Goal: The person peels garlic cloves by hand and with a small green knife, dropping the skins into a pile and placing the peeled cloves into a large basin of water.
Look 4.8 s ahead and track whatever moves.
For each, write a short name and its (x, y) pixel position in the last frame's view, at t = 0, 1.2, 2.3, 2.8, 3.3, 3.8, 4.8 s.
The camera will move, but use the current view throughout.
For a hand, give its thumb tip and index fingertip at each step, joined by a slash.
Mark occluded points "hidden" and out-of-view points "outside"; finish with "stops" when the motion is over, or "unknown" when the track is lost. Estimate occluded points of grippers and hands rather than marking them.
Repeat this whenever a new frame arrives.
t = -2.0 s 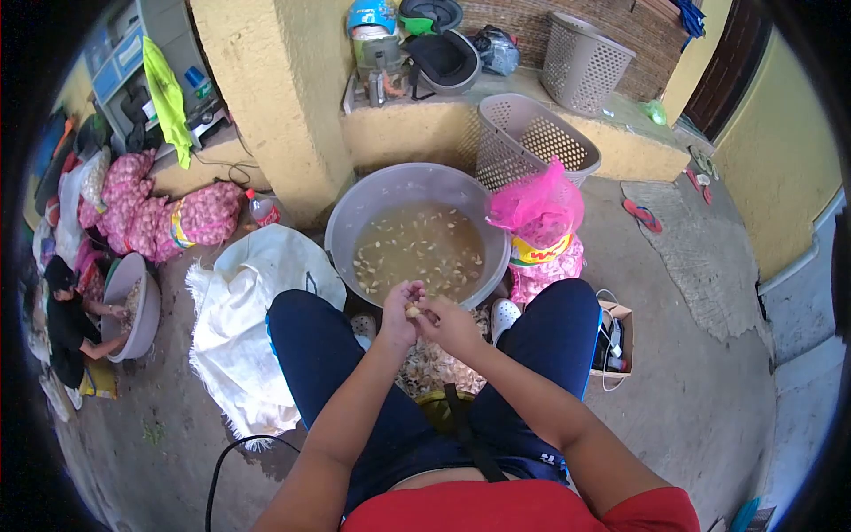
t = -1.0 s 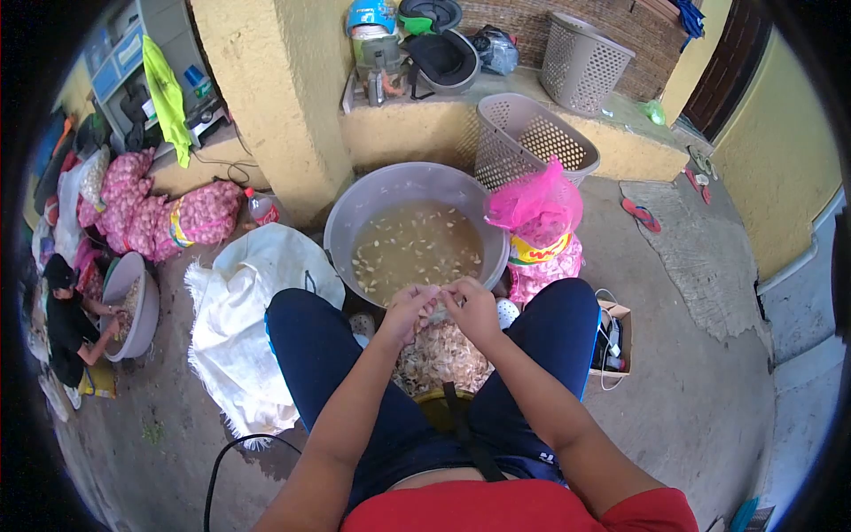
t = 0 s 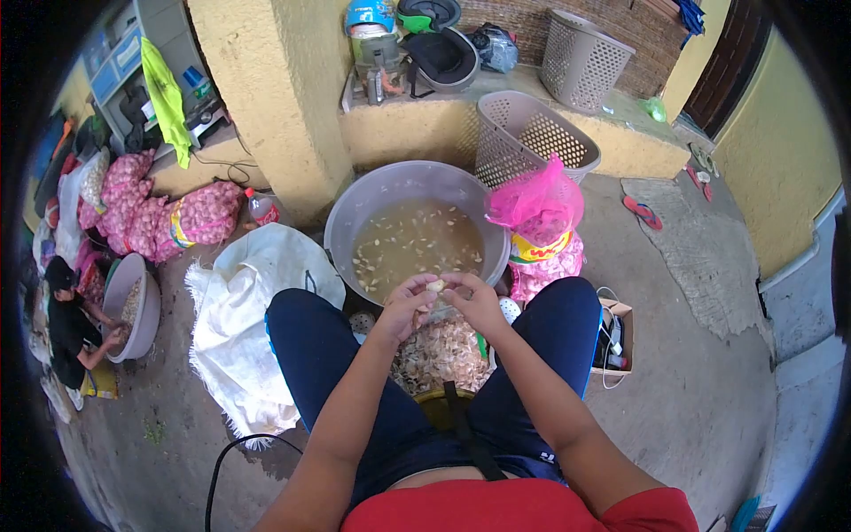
small green knife: (481, 343) (491, 352) hidden (476, 343) (506, 343) (461, 305) (460, 293)
garlic clove: (435, 285) (434, 279) (442, 291) (443, 291) (425, 278) (421, 272) (446, 289)
left hand: (433, 293)/(435, 278) (427, 282)/(433, 275) (438, 286)/(440, 296) (441, 290)/(445, 294) (417, 277)/(425, 271) (412, 275)/(420, 268) (436, 291)/(439, 282)
right hand: (447, 293)/(448, 279) (448, 297)/(449, 291) (454, 290)/(459, 287) (453, 292)/(453, 292) (465, 296)/(468, 294) (454, 306)/(463, 302) (450, 295)/(454, 295)

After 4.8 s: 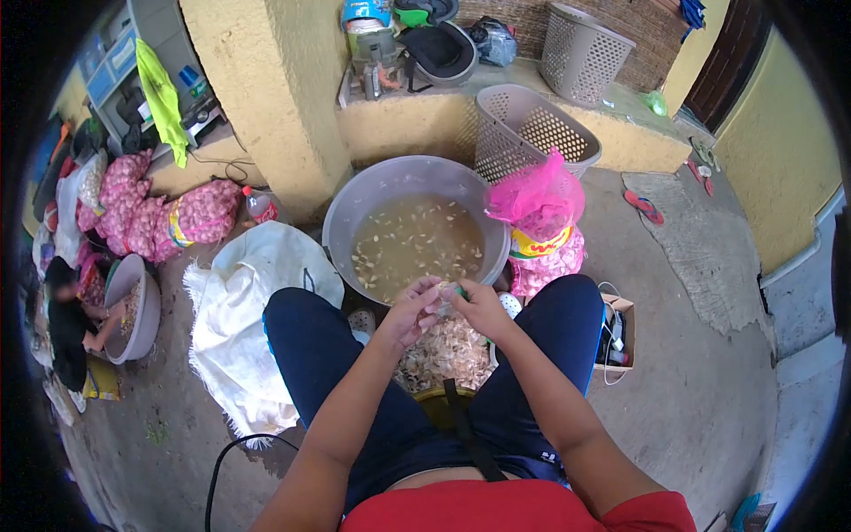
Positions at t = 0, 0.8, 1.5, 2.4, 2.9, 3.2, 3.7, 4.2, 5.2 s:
small green knife: (459, 291) (458, 289) (449, 307) (463, 290) (461, 292) (460, 290) (459, 294) (458, 300) (538, 221)
garlic clove: (444, 287) (443, 287) (421, 272) (441, 288) (439, 283) (442, 289) (442, 294) (427, 279) (527, 148)
left hand: (434, 290)/(437, 280) (433, 290)/(435, 279) (413, 274)/(421, 273) (437, 295)/(436, 283) (438, 293)/(436, 281) (429, 286)/(438, 284) (432, 288)/(436, 293) (418, 276)/(422, 275) (401, 274)/(408, 276)
right hand: (448, 293)/(452, 294) (447, 292)/(458, 293) (437, 314)/(448, 308) (450, 293)/(459, 289) (449, 295)/(458, 296) (450, 292)/(451, 294) (449, 298)/(453, 297) (453, 312)/(458, 293) (540, 173)/(532, 175)

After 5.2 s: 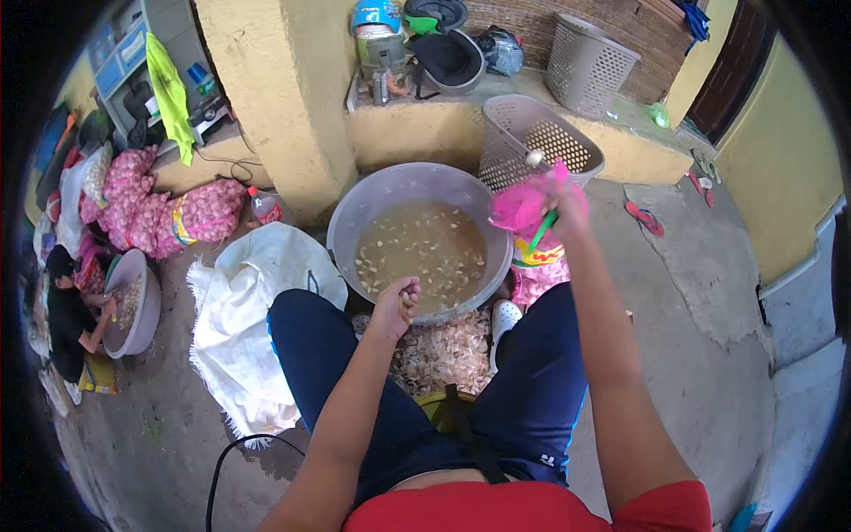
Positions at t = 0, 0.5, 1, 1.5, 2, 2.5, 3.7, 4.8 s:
small green knife: (543, 230) (470, 333) (459, 337) (466, 297) (474, 322) (473, 321) (486, 316) (482, 320)
garlic clove: hidden (413, 295) (429, 305) (445, 295) (449, 298) (449, 298) (443, 295) (444, 307)
left hand: (408, 278)/(414, 281) (409, 279)/(422, 273) (429, 288)/(447, 279) (437, 290)/(444, 296) (443, 293)/(453, 297) (448, 301)/(453, 293) (446, 304)/(448, 292) (449, 317)/(450, 305)
right hand: (546, 183)/(538, 185) (441, 303)/(439, 304) (438, 313)/(437, 309) (455, 298)/(462, 294) (460, 294)/(466, 290) (457, 297)/(463, 291) (463, 303)/(462, 286) (459, 307)/(461, 301)

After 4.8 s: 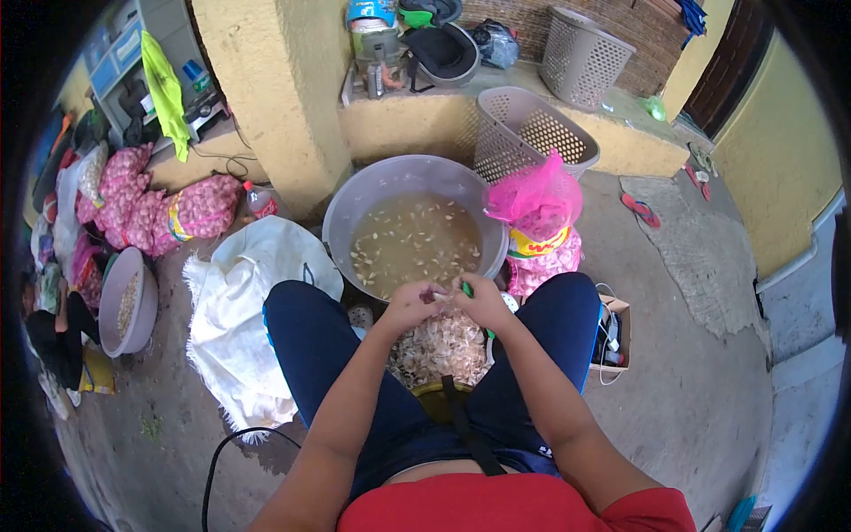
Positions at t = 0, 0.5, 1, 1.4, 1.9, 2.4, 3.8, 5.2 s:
small green knife: (477, 309) (487, 325) (524, 265) (509, 289) (457, 328) (470, 320) stops
garlic clove: (439, 295) (440, 289) (488, 216) hidden hidden hidden hidden hidden
garlic clove: hidden hidden hidden (394, 287) (420, 298) (446, 284) (446, 294) (445, 287)
left hand: (443, 306)/(445, 294) (445, 298)/(445, 285) (420, 281)/(423, 284) (394, 268)/(401, 264) (409, 284)/(414, 269) (441, 289)/(439, 285) (441, 302)/(436, 297) (428, 277)/(428, 273)
right hand: (454, 295)/(456, 290) (449, 296)/(451, 290) (499, 225)/(494, 227) (483, 251)/(478, 250) (428, 296)/(430, 296) (456, 280)/(454, 280) (448, 288)/(449, 292) (450, 281)/(449, 286)

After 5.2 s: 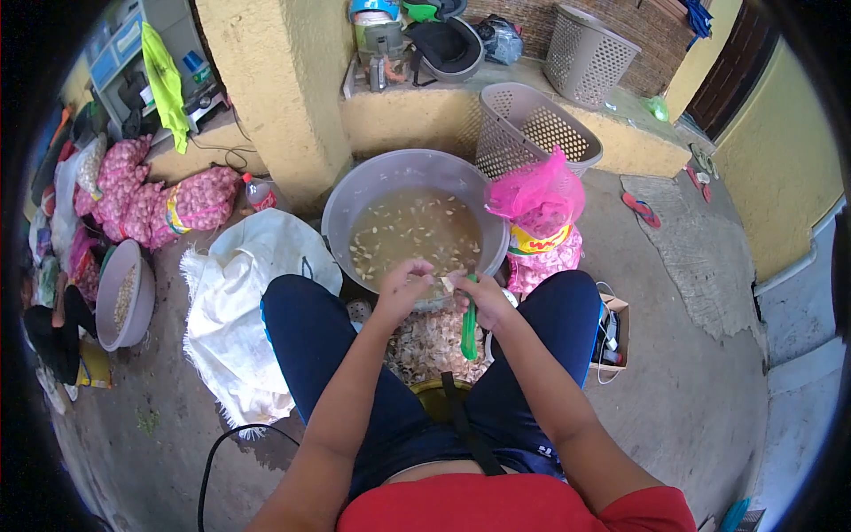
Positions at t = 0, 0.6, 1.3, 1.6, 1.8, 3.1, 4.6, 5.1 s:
small green knife: (469, 323) (471, 321) (468, 323) (469, 322) (466, 322) (486, 340) hidden hidden
left hand: (430, 273)/(430, 269) (434, 283)/(433, 278) (431, 284)/(431, 285) (431, 277)/(432, 285) (428, 277)/(429, 283) (408, 296)/(404, 290) (433, 289)/(430, 280) (436, 293)/(435, 285)
right hand: (453, 278)/(451, 283) (444, 286)/(444, 282) (445, 288)/(439, 283) (445, 289)/(439, 283) (443, 289)/(437, 281) (440, 310)/(439, 309) (451, 290)/(452, 281) (450, 294)/(457, 290)

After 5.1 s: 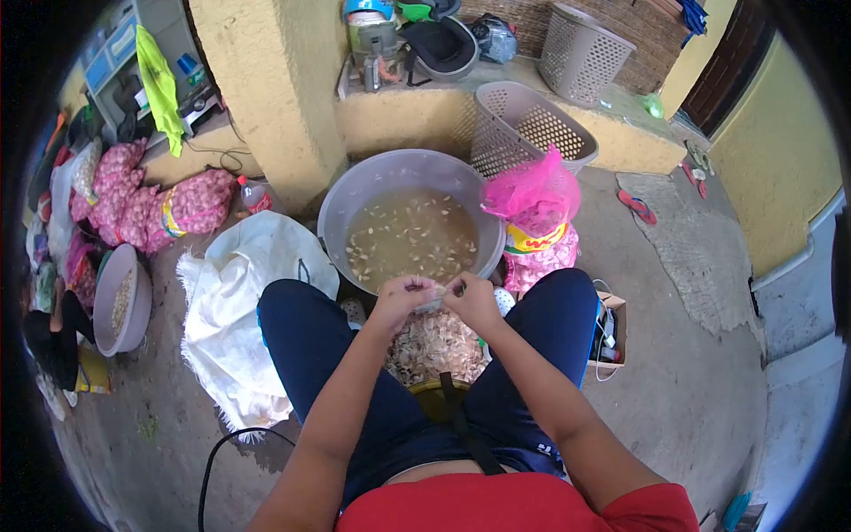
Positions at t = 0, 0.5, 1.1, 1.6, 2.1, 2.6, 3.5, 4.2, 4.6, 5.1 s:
right hand: (447, 295)/(454, 291) (447, 302)/(447, 300) (446, 293)/(447, 288) (443, 294)/(446, 292) (458, 277)/(460, 277) (461, 276)/(459, 278) (443, 292)/(436, 291) (441, 293)/(442, 290) (450, 287)/(443, 285) (452, 290)/(444, 286)

